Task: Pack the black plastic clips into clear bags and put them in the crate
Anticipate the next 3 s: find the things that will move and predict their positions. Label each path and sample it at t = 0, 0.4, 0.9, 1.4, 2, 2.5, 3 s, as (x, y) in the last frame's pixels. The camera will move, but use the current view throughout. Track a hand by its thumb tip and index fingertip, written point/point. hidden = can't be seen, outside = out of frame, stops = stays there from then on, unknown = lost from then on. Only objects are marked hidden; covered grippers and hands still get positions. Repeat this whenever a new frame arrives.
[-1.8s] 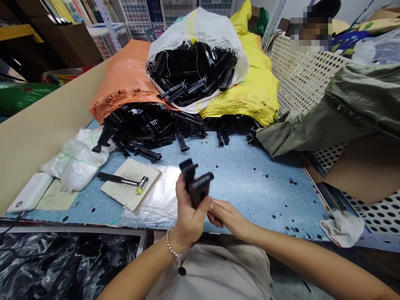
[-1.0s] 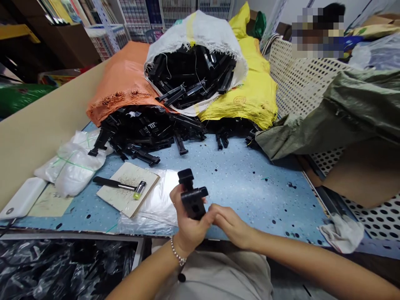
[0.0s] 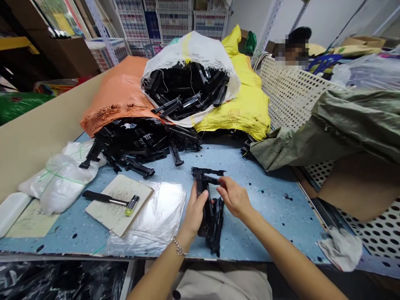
bundle of black plastic clips: (203, 200) (196, 206) (202, 239) stops
bundle of black plastic clips: hidden hidden hidden (188, 198) (191, 203) (211, 222) (215, 217)
left hand: (208, 191)/(203, 181) (202, 193)/(194, 178) (200, 214)/(199, 220) (193, 193)/(187, 180) (190, 196)/(191, 185) (205, 211)/(202, 201) (185, 189)/(179, 177)
right hand: (217, 189)/(217, 186) (207, 188)/(207, 198) (210, 187)/(203, 185) (200, 212)/(198, 208) (195, 231)/(200, 229) (178, 161)/(184, 160) (195, 205)/(196, 198)

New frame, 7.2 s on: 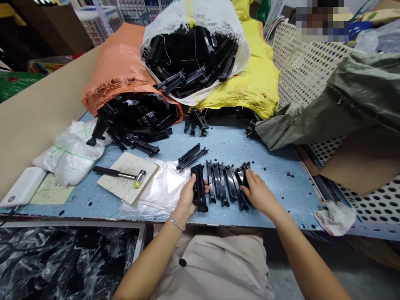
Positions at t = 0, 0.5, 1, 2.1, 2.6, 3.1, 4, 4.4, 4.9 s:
bundle of black plastic clips: (214, 182) (214, 182) (214, 182) (214, 182) (214, 182) (214, 182) (201, 170) (193, 173) (171, 169)
bundle of black plastic clips: (199, 187) (206, 188) (168, 172) (167, 199) outside hidden hidden hidden hidden
clear plastic bag: hidden (166, 189) (165, 199) (166, 196) outside hidden hidden hidden hidden
clear plastic bag: hidden hidden hidden hidden hidden hidden (174, 187) (177, 184) (167, 195)
left hand: (193, 175)/(204, 183) (167, 186)/(159, 183) (166, 185)/(159, 192) (170, 234)/(177, 203) outside unknown
right hand: (243, 187)/(245, 172) (212, 206)/(208, 188) (173, 181)/(171, 184) (175, 209)/(176, 194) (159, 259)/(158, 260) (185, 226)/(183, 226) (205, 180)/(206, 166) (197, 183)/(197, 177) (179, 176)/(176, 176)

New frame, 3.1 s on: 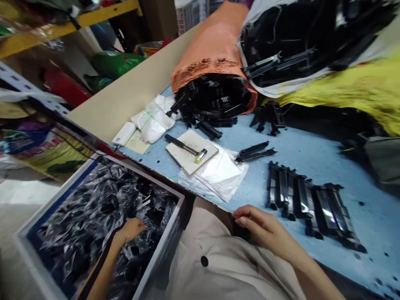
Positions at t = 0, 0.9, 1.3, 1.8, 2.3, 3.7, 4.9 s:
bundle of black plastic clips: (279, 187) (266, 170) (259, 169) (241, 155) (257, 164) hidden hidden
clear plastic bag: hidden hidden hidden hidden hidden (219, 167) (230, 169)
right hand: (244, 216)/(237, 214) (269, 181)/(273, 168) (263, 181)/(260, 175) (249, 166)/(244, 165) (261, 178)/(254, 176) (217, 176)/(214, 175) (280, 187)/(275, 184)

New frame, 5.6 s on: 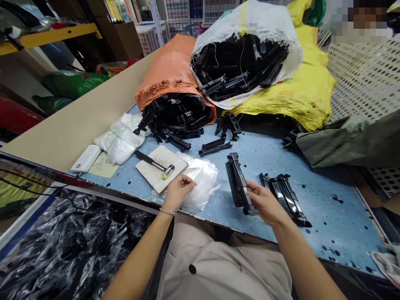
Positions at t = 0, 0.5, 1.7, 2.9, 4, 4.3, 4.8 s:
bundle of black plastic clips: (239, 183) (201, 182) (203, 196) (174, 209) hidden hidden hidden
clear plastic bag: (199, 183) (190, 191) (203, 190) (182, 203) hidden hidden hidden
clear plastic bag: hidden hidden hidden hidden (195, 203) (189, 188) (189, 185)
left hand: (196, 184)/(192, 184) (186, 186)/(184, 183) (192, 206)/(206, 187) (191, 234)/(196, 221) (116, 265)/(115, 269) (161, 197)/(165, 178) (157, 184)/(166, 159)
right hand: (239, 191)/(235, 186) (205, 191)/(202, 190) (209, 203)/(207, 193) (200, 202)/(201, 197) (198, 193)/(204, 193) (194, 176)/(197, 175) (190, 185)/(185, 176)

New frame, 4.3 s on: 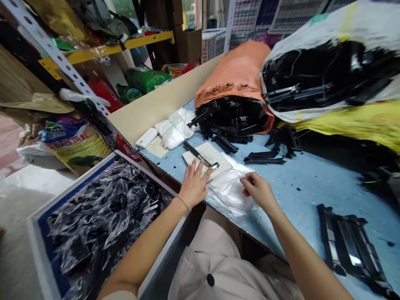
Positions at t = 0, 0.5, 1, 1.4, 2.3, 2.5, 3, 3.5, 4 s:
bundle of black plastic clips: (335, 240) (335, 240) (335, 240) (335, 240) (335, 240) (335, 240) (316, 226) (315, 203) (310, 244)
clear plastic bag: (231, 190) (230, 187) (248, 191) (256, 192) (273, 213) (280, 215) (273, 210) (270, 214) (276, 204)
left hand: (203, 188)/(211, 172) (202, 176)/(216, 155) (243, 199)/(245, 190) (266, 194)/(261, 199) (277, 202)/(269, 202) (263, 201)/(268, 208) (260, 200)/(269, 210) (260, 208)/(272, 213) (264, 202)/(276, 186)
right hand: (241, 180)/(243, 180) (232, 187)/(228, 177) (268, 192)/(268, 186) (286, 207)/(276, 203) (286, 205)/(280, 211) (311, 215)/(305, 216) (334, 244)/(329, 233) (308, 212)/(299, 213) (312, 254)/(304, 257)

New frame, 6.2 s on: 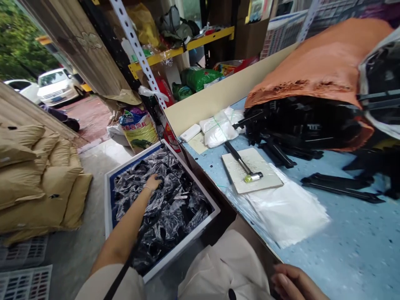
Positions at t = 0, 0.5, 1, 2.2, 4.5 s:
clear plastic bag: hidden (304, 209) (295, 212) (293, 226) hidden

